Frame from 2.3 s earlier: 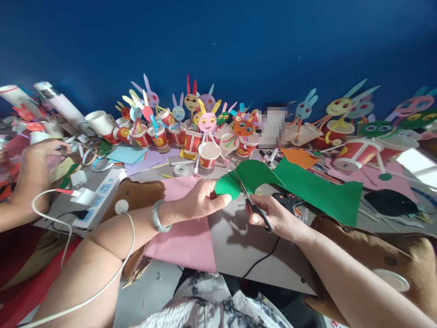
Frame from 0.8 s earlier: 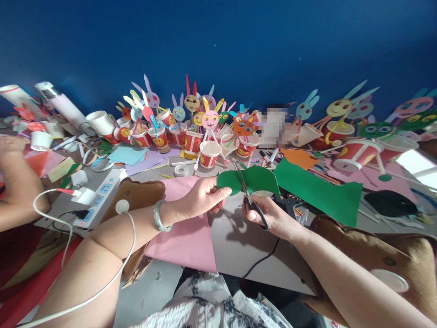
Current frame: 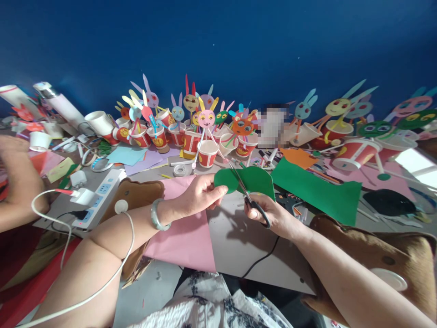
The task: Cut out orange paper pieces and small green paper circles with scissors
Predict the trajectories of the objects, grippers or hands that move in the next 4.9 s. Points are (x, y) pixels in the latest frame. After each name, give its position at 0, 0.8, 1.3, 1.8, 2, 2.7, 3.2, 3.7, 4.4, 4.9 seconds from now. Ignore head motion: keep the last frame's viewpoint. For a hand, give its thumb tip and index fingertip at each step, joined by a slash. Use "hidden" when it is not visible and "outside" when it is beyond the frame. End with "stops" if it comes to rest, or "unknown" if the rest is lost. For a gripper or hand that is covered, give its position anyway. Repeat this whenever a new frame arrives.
green paper piece: (250, 180) (249, 184) (250, 184) (251, 185) (251, 185) (252, 185) (255, 188) (251, 185) stops
left hand: (229, 189)/(220, 195) (233, 190)/(220, 198) (234, 189)/(221, 196) (231, 188)/(220, 194) (229, 187)/(220, 192) (224, 184)/(216, 188) (222, 182)/(213, 186) (220, 178)/(211, 184) (215, 174)/(207, 179) (213, 173)/(204, 177)
right hand: (247, 212)/(252, 215) (247, 213)/(249, 217) (251, 212)/(249, 217) (251, 213)/(250, 217) (251, 212)/(250, 215) (251, 211)/(251, 216) (247, 209)/(251, 215) (244, 204)/(255, 213) (238, 202)/(251, 210) (235, 204)/(253, 211)

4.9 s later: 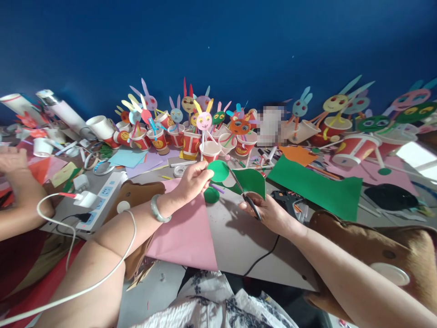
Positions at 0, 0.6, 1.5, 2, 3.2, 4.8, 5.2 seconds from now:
black-handled scissors: (245, 194) (249, 191) (248, 186) (244, 189) (245, 187) (250, 183) (249, 185)
small green paper circle: (218, 171) (220, 173) (212, 196) (216, 198) hidden (213, 198) (213, 198)
left hand: (212, 173)/(203, 177) (215, 174)/(205, 179) (207, 192)/(200, 193) (213, 200)/(208, 200) (221, 207)/(216, 206) (209, 170)/(218, 160) (209, 163)/(216, 156)
right hand: (235, 202)/(254, 209) (236, 199)/(262, 209) (249, 190)/(248, 181) (249, 197)/(251, 195) (250, 195)/(252, 194) (257, 191)/(260, 190) (256, 192)/(260, 192)

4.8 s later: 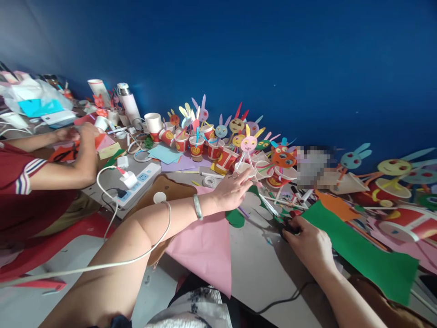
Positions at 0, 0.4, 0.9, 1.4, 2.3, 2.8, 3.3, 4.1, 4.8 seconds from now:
black-handled scissors: (279, 218) (278, 219) (277, 219) (275, 219) (276, 223) (283, 222) (291, 219) (288, 220) (276, 239)
left hand: (243, 191)/(253, 184) (242, 184)/(251, 179) (244, 180)/(247, 177) (233, 157)/(239, 149) (232, 164)/(234, 164) (255, 224)/(256, 226) (253, 198)/(264, 188) unknown
right hand: (285, 228)/(288, 228) (284, 229)/(289, 230) (283, 230)/(287, 229) (280, 231)/(288, 232) (282, 231)/(287, 234) (290, 232)/(292, 232) (294, 231)/(299, 232) (294, 233)/(299, 234) (280, 245)/(289, 248)

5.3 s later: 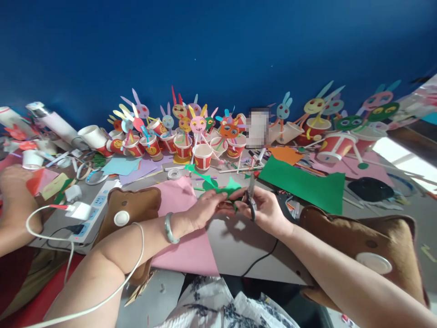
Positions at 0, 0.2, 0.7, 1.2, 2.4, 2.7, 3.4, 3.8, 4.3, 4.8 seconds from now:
black-handled scissors: (251, 198) (264, 185) (257, 184) (254, 189) (240, 193) stops
green paper piece: (229, 186) (229, 185) (228, 191) (230, 185) (214, 168) (217, 171) (221, 177) stops
right hand: (236, 202)/(241, 203) (243, 190)/(250, 190) (236, 195)/(251, 197) (234, 199)/(245, 202) (230, 203)/(236, 206) (231, 205)/(237, 210) (234, 206)/(238, 210) stops

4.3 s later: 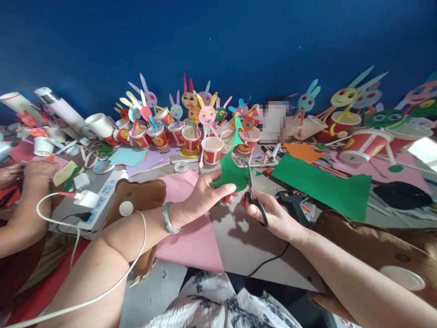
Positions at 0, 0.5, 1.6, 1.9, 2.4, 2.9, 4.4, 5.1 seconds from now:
left hand: (238, 184)/(234, 189) (236, 184)/(232, 189) (235, 184)/(230, 185) (234, 184)/(229, 184) (231, 182)/(228, 182) (232, 186)/(228, 185) (235, 187)/(226, 204) (235, 187)/(225, 202)

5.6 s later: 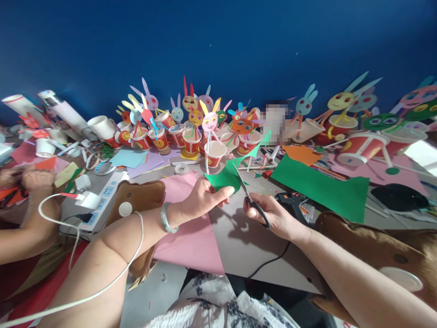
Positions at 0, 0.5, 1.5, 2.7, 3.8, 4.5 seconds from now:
left hand: (237, 187)/(225, 203) (237, 191)/(224, 205) (232, 189)/(221, 201) (236, 192)/(216, 202) stops

